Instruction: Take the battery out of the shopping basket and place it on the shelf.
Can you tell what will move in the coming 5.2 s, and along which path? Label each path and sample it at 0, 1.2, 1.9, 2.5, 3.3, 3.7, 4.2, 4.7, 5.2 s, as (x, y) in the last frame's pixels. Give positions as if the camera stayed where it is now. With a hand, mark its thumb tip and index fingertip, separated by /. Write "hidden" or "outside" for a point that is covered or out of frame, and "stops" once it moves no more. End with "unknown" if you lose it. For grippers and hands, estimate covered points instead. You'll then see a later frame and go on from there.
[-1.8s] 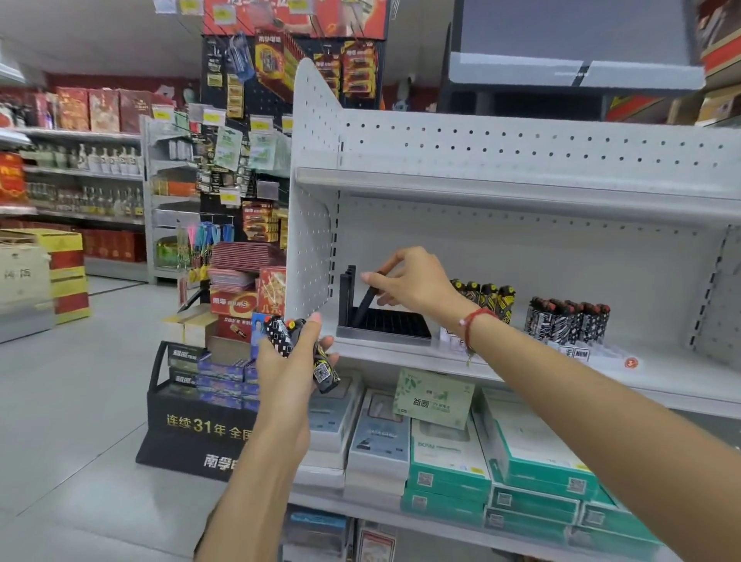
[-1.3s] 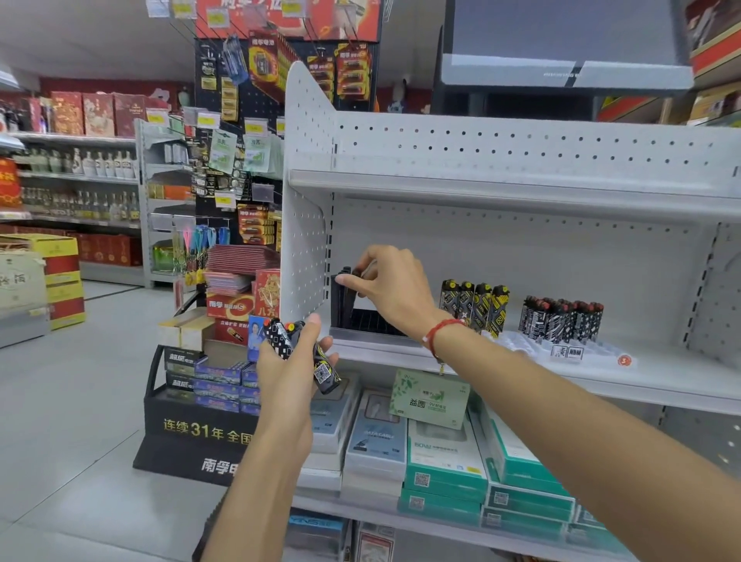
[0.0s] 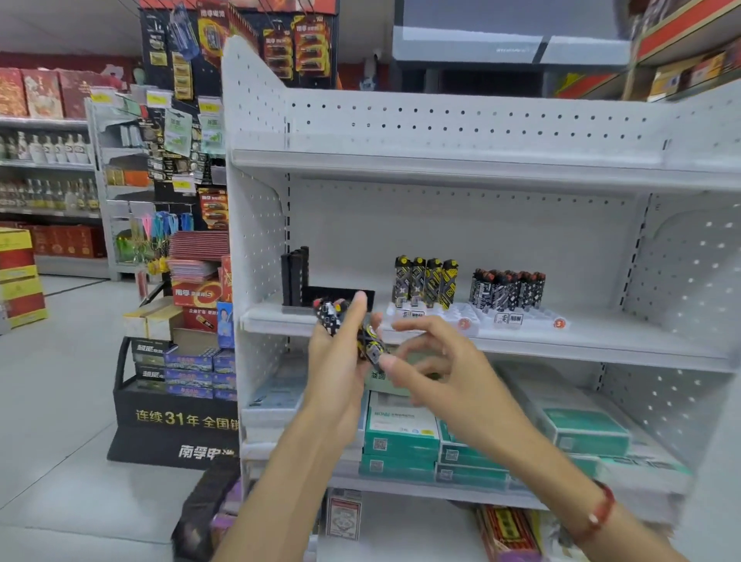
bunch of black-and-white patterned lighters: (332, 320) (362, 320) (355, 323) (354, 323) (369, 320) (395, 319) (406, 310) (422, 313) (439, 318)
yellow-and-black lighter: (370, 345) (437, 261) (423, 286) stops
red-topped patterned lighter: hidden hidden hidden hidden hidden (406, 324) (550, 279) (530, 293) (527, 294)
left hand: (366, 296)/(367, 304) (363, 303)/(368, 293) (354, 304)/(359, 296) (356, 307)/(360, 298) (371, 305)/(382, 297) (403, 296)/(404, 292) (422, 309)/(418, 292) (437, 305)/(428, 293) (450, 311)/(448, 294)
right hand: (375, 358)/(381, 328) (433, 254)/(432, 252) (425, 263)/(411, 271) (414, 270)/(410, 268) (415, 271)/(411, 251) (408, 316)/(403, 315) (543, 284)/(548, 246) (525, 286)/(522, 270) (528, 281)/(516, 272)

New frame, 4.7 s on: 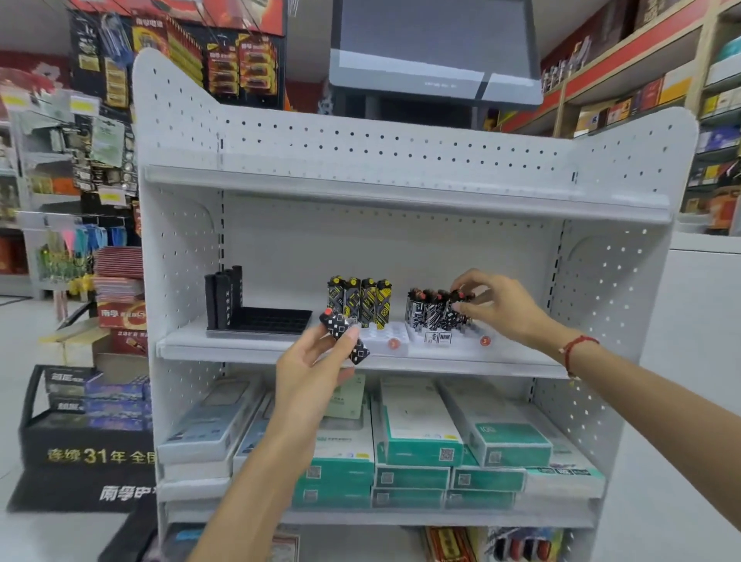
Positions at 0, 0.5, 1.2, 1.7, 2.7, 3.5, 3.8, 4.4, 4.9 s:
bunch of black-and-white patterned lighters: (344, 335) (361, 339) (362, 341) (479, 323) hidden hidden hidden hidden hidden
red-topped patterned lighter: hidden hidden hidden hidden (477, 310) (462, 308) (494, 298) (477, 310) (488, 329)
left hand: (358, 326)/(350, 314) (371, 332)/(371, 315) (373, 334)/(371, 315) (499, 334)/(483, 318) (441, 310)/(452, 285) (438, 310)/(440, 289) (437, 307)/(441, 287) (439, 306)/(443, 282) (396, 558)/(394, 542)
right hand: (451, 304)/(449, 289) (455, 299)/(446, 290) (446, 299)/(445, 278) (481, 307)/(471, 301) (463, 304)/(471, 292) (470, 314)/(460, 301) (487, 287)/(500, 275) (470, 315)/(470, 290) outside

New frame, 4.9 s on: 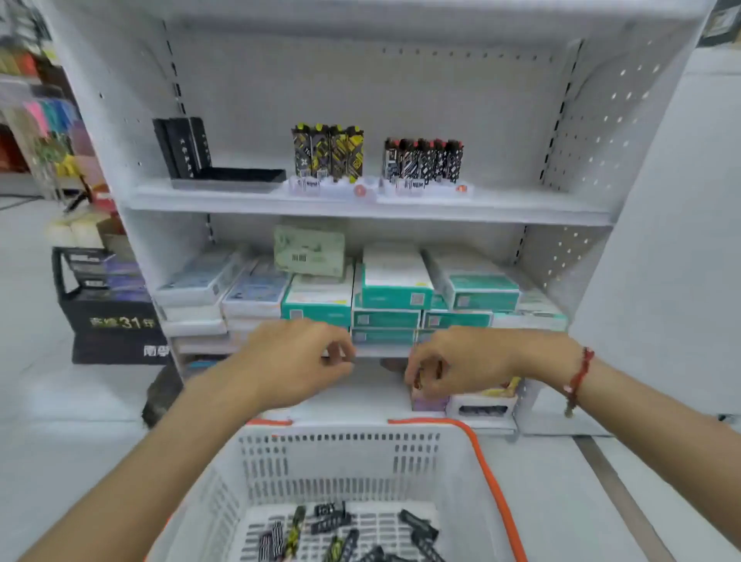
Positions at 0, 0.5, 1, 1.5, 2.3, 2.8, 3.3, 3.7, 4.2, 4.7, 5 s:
plain black lighter: hidden hidden hidden hidden outside (335, 433) (325, 358) (391, 350) (381, 320) (186, 117) (197, 111)
plain black lighter: hidden hidden hidden hidden hidden hidden hidden (309, 337) (287, 314) (135, 196) (147, 216)
bunch of yellow-and-black lighters: hidden hidden hidden hidden outside (325, 469) (291, 350) (285, 337) (263, 312) (67, 189) (80, 206)
left hand: (354, 363)/(355, 355) (287, 552)/(302, 534) outside outside (299, 537)/(303, 549) (322, 410)/(336, 430) (316, 335)/(337, 354) (318, 310)/(317, 323) (295, 280)/(292, 301) (96, 140)/(102, 183) (106, 160)/(112, 209)
right hand: (414, 395)/(403, 383) (375, 552)/(369, 538) outside/(372, 560) outside outside (332, 437)/(329, 432) (307, 375)/(302, 359) (371, 344)/(347, 327) (372, 300)/(359, 304) (211, 126)/(215, 134) (210, 116)/(214, 114)

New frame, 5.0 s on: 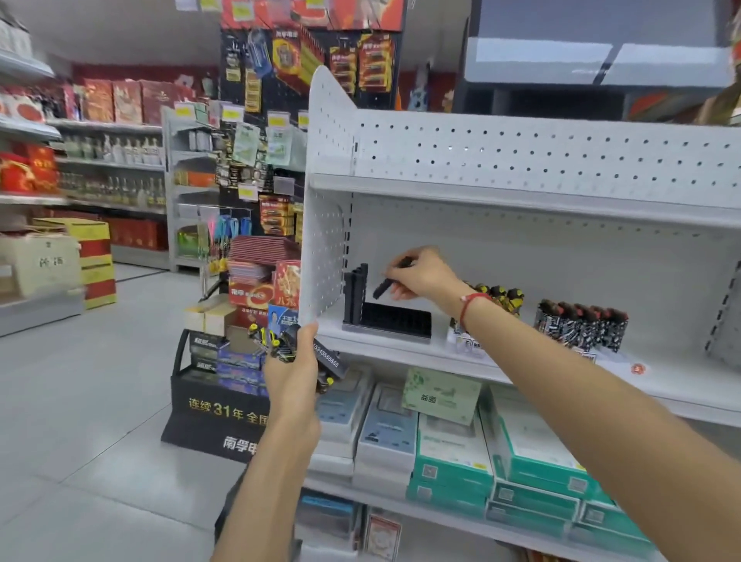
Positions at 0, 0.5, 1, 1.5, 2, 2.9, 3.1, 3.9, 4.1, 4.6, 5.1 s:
plain black lighter: (391, 278) (375, 281) (362, 288) (362, 287) (362, 287) hidden hidden hidden hidden hidden hidden
plain black lighter: (325, 358) (315, 360) (327, 358) (331, 357) (371, 351) (376, 288) (366, 293) (372, 286) (373, 293) (368, 291) (382, 282)
bunch of yellow-and-black lighters: (278, 345) (269, 351) (284, 348) (290, 345) (334, 350) (302, 337) (303, 338) (305, 334) (307, 339) (315, 330) (353, 290)
left hand: (316, 315)/(292, 343) (308, 329)/(305, 340) (323, 323)/(297, 347) (333, 318)/(312, 338) (370, 303)/(355, 336) (320, 304)/(326, 336) (319, 307)/(328, 343) (326, 306)/(331, 334) (327, 308)/(333, 337) (341, 305)/(337, 319) (378, 303)/(370, 264)
right hand: (387, 273)/(389, 271) (361, 286)/(378, 266) (365, 273)/(363, 262) (384, 266)/(364, 252) (368, 361)/(364, 334) (367, 283)/(384, 262) (359, 282)/(373, 270) (373, 279)/(373, 263) (371, 288)/(373, 270) (359, 292)/(366, 287) (367, 286)/(363, 266)

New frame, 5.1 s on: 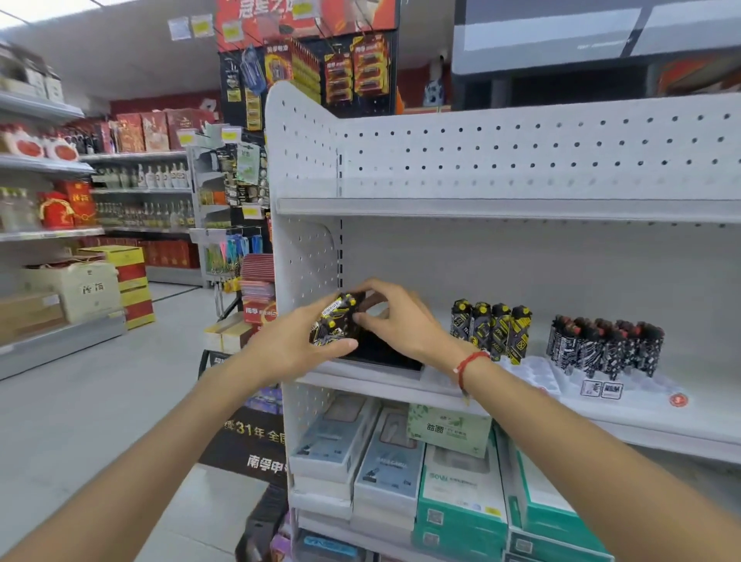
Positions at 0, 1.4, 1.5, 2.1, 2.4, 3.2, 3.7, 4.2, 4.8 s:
bunch of yellow-and-black lighters: (333, 320) (329, 316) (329, 316) (328, 315) (310, 309) (380, 415) (420, 400) (383, 393) (398, 391)
yellow-and-black lighter: hidden hidden hidden hidden hidden (411, 428) (448, 397) (525, 336) (507, 335)
left hand: (360, 334)/(353, 288) (356, 331)/(352, 288) (357, 330)/(352, 290) (358, 332)/(356, 294) (343, 292)/(341, 298) (391, 383)/(418, 401) (429, 388)/(450, 392) (381, 375)/(397, 366) (401, 371)/(415, 361)
right hand: (352, 312)/(349, 290) (369, 308)/(378, 307) (364, 311)/(376, 309) (354, 317)/(370, 316) (374, 305)/(380, 267) (394, 433)/(377, 391) (444, 426)/(440, 385) (516, 323)/(530, 311) (488, 313)/(501, 294)

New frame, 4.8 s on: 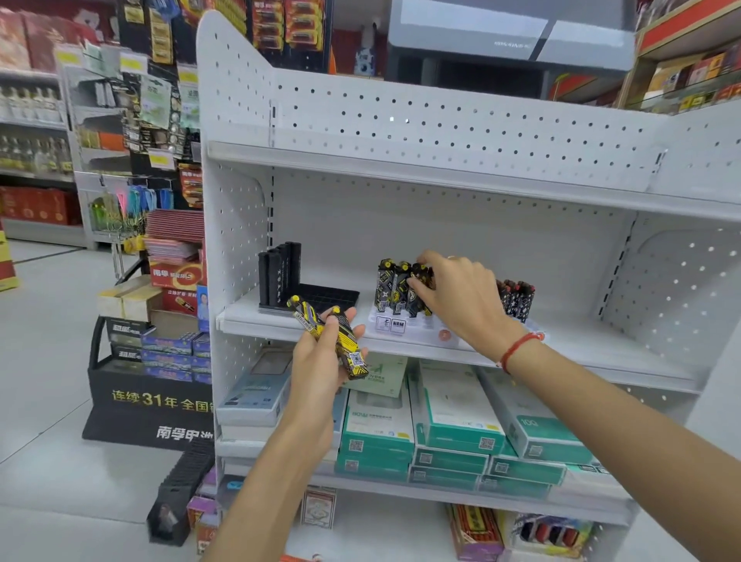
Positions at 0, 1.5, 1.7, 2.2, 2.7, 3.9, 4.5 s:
yellow-and-black lighter: hidden (381, 287) (384, 288) (382, 286) (385, 289) (402, 283) hidden
yellow-and-black lighter: hidden (564, 382) (557, 382) (558, 394) (527, 284) (468, 292) hidden
left hand: (334, 317)/(346, 309) (396, 289)/(385, 266) (403, 288)/(379, 279) (398, 287)/(371, 286) (411, 282)/(418, 257) (419, 334)/(428, 317) outside
right hand: (409, 269)/(421, 254) (528, 377)/(546, 340) (524, 378)/(543, 344) (526, 386)/(542, 351) (484, 292)/(523, 264) (465, 388)/(458, 377) outside

